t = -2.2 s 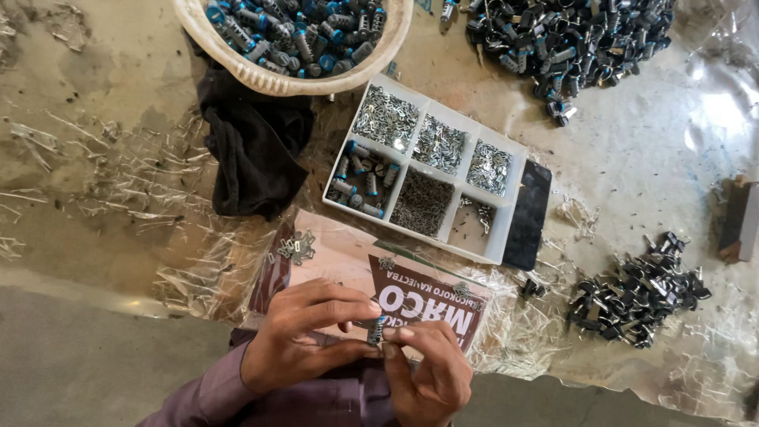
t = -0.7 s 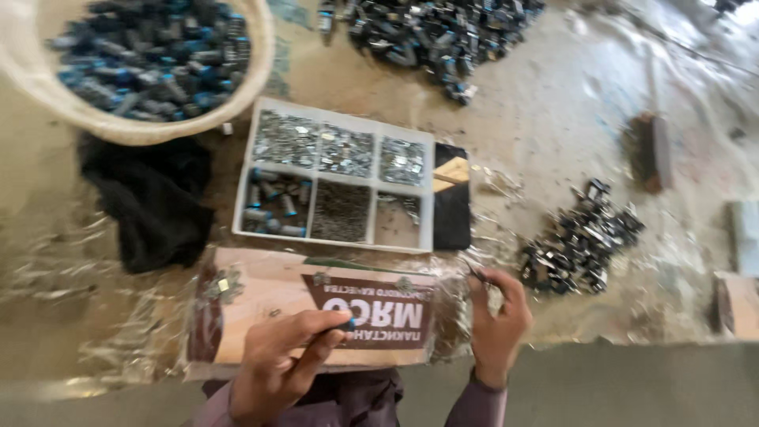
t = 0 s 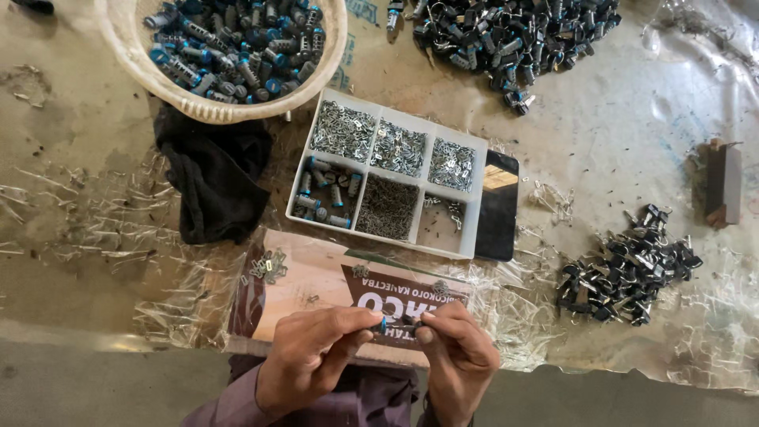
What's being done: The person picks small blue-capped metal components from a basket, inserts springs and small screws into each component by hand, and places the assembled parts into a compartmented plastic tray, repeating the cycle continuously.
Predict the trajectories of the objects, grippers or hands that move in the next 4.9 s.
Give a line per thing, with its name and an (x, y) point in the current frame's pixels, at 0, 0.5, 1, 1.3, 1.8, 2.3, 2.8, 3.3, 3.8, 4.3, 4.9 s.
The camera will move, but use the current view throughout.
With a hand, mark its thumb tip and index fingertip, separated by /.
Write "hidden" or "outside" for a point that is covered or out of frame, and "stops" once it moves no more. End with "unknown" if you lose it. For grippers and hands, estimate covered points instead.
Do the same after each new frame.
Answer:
blue-capped metal lock cylinder: (375, 325) (362, 326) (487, 101) hidden hidden hidden hidden hidden hidden hidden hidden
black-headed key: (409, 323) (382, 321) (494, 120) hidden hidden hidden hidden hidden hidden hidden hidden
small bunch of black-headed keys: hidden hidden hidden hidden hidden (503, 339) (424, 347) (512, 284) stops
blue-capped metal lock cylinder: hidden hidden hidden hidden hidden hidden hidden hidden hidden (411, 243) (395, 215)
left hand: (366, 333)/(374, 315) (355, 336)/(353, 314) (286, 313)/(274, 292) (288, 308)/(278, 287) (296, 296)/(291, 271) (421, 350)/(434, 328) (396, 355)/(405, 343) (332, 214)/(339, 196) (338, 206)/(339, 193) (402, 249)/(417, 218) (388, 234)/(405, 201)
right hand: (418, 328)/(426, 317) (384, 324)/(386, 310) (480, 240)/(500, 208) (524, 271)/(540, 257) (602, 245)/(607, 241) (538, 347)/(528, 339) (430, 360)/(426, 339) (519, 286)/(523, 277) (452, 295)/(457, 288) (419, 231)/(414, 222) (402, 218)/(404, 193)

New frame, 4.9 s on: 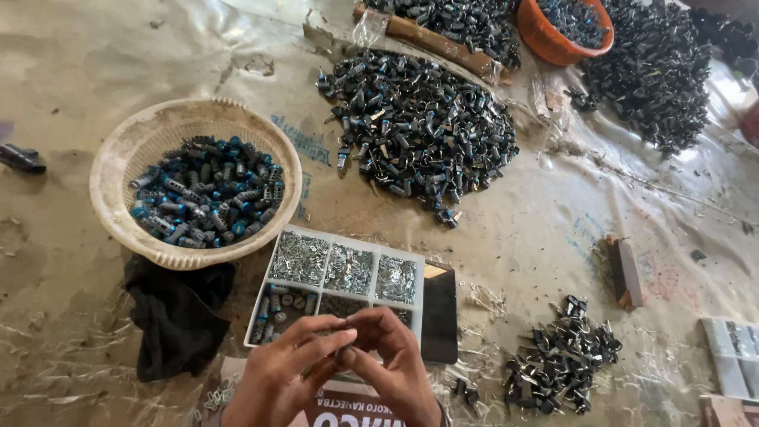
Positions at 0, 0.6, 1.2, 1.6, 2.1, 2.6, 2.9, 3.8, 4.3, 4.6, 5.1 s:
blue-capped metal lock cylinder: (342, 348) (325, 311) (342, 315) (338, 327) (339, 328) (342, 330) (342, 331) (332, 315) (334, 318) stops
left hand: (337, 366)/(350, 334) (331, 325)/(326, 291) (340, 334)/(349, 294) (337, 337)/(336, 307) (337, 339)/(346, 310) (343, 340)/(344, 309) (344, 340)/(344, 310) (332, 328)/(331, 298) (331, 325)/(332, 298) (331, 328)/(333, 300) (335, 331)/(335, 302)
right hand: (347, 352)/(350, 324) (351, 307)/(357, 303) (349, 319)/(351, 314) (355, 326)/(351, 323) (352, 327)/(352, 320) (355, 331)/(353, 333) (355, 330)/(354, 331) (352, 312)/(353, 309) (345, 320)/(345, 314) stops

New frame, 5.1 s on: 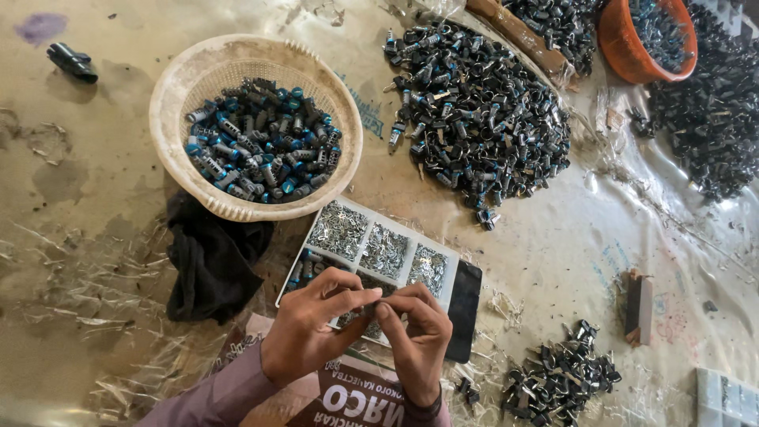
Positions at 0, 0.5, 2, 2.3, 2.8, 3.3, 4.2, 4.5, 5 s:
blue-capped metal lock cylinder: (369, 308) (367, 308) (366, 302) (367, 301) (361, 299) (359, 304) (356, 298) (356, 301) (359, 305)
left hand: (370, 318)/(378, 292) (363, 318)/(375, 290) (358, 313)/(372, 286) (354, 311)/(372, 285) (359, 310)/(366, 281) stops
right hand: (382, 308)/(380, 303) (387, 307)/(396, 300) (377, 306)/(377, 299) (372, 303)/(377, 300) (371, 304)/(374, 296) (393, 306)/(387, 297) (388, 289)/(396, 286) (374, 304)/(372, 300) (373, 308)/(373, 305)

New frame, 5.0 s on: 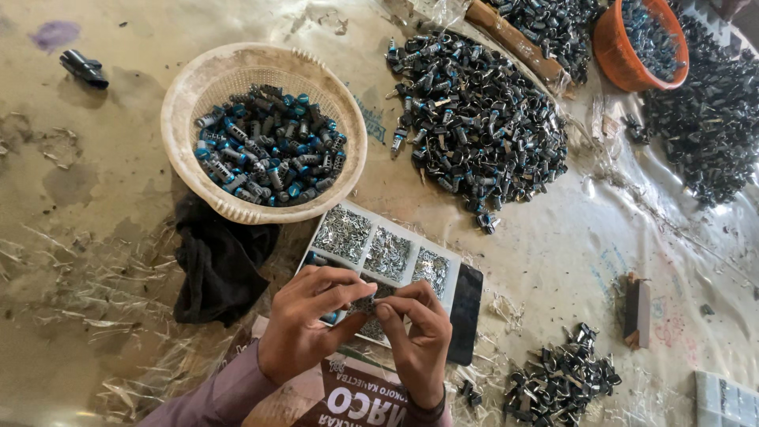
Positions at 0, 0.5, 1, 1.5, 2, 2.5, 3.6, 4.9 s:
blue-capped metal lock cylinder: (366, 305) (365, 304) (367, 304) (364, 306) (363, 309) (364, 309) (371, 372) outside
left hand: (367, 315)/(371, 286) (367, 315)/(371, 286) (370, 314)/(369, 285) (366, 315)/(369, 287) (363, 319)/(368, 289) (368, 321)/(371, 293) (368, 391)/(385, 360) outside
right hand: (380, 309)/(380, 305) (379, 301)/(385, 292) (383, 309)/(384, 304) (378, 310)/(379, 303) (398, 305)/(398, 304) (380, 318)/(382, 309) (370, 383)/(377, 347) outside

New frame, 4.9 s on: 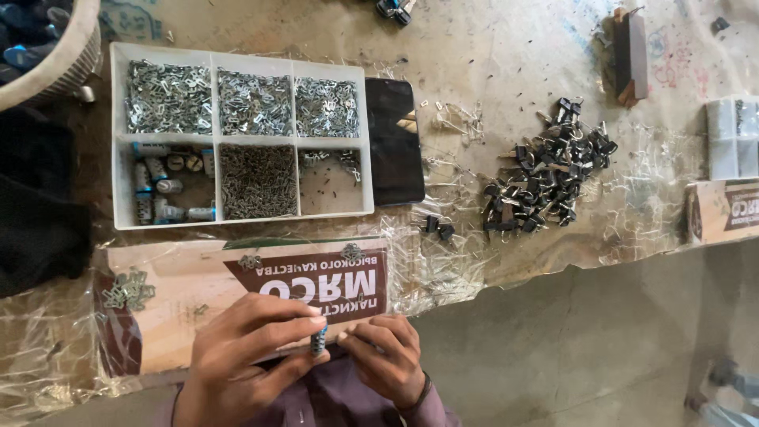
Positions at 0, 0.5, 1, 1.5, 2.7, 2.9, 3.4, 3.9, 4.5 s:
blue-capped metal lock cylinder: (319, 339) (335, 344) (329, 344) (315, 335) (330, 336) (327, 334) (325, 331) (84, 365) (179, 359)
left hand: (320, 357)/(316, 322) (328, 364)/(328, 323) (324, 361)/(329, 320) (314, 355)/(315, 313) (322, 357)/(319, 320) (318, 351)/(316, 316) (307, 352)/(306, 316) (114, 375)/(57, 352) (190, 372)/(157, 342)
right hand: (353, 346)/(346, 338) (359, 339)/(365, 332) (341, 343)/(347, 328) (343, 346)/(373, 297) (346, 329)/(348, 326) (346, 325)/(341, 319) (344, 322)/(354, 291) (195, 342)/(196, 291) (244, 371)/(251, 363)

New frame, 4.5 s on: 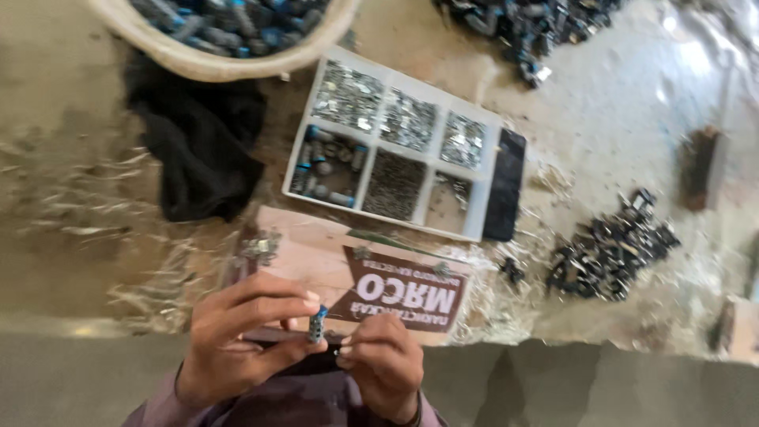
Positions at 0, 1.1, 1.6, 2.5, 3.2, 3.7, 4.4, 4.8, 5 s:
blue-capped metal lock cylinder: (317, 325) (380, 337) (383, 336) (392, 342) (393, 345) (396, 344) (401, 341) (396, 335) (394, 337)
left hand: (316, 339)/(308, 305) (373, 357)/(380, 322) (380, 353)/(387, 325) (386, 363)/(397, 325) (385, 363)/(402, 333) (388, 364)/(400, 330) (395, 359)/(406, 327) (383, 350)/(398, 320) (381, 354)/(398, 320)
right hand: (339, 352)/(350, 347) (391, 338)/(397, 331) (388, 342)/(394, 332) (398, 341)/(408, 338) (401, 348)/(415, 337) (412, 329)/(436, 310) (416, 355)/(424, 353) (409, 350)/(418, 347) (401, 342)/(427, 333)

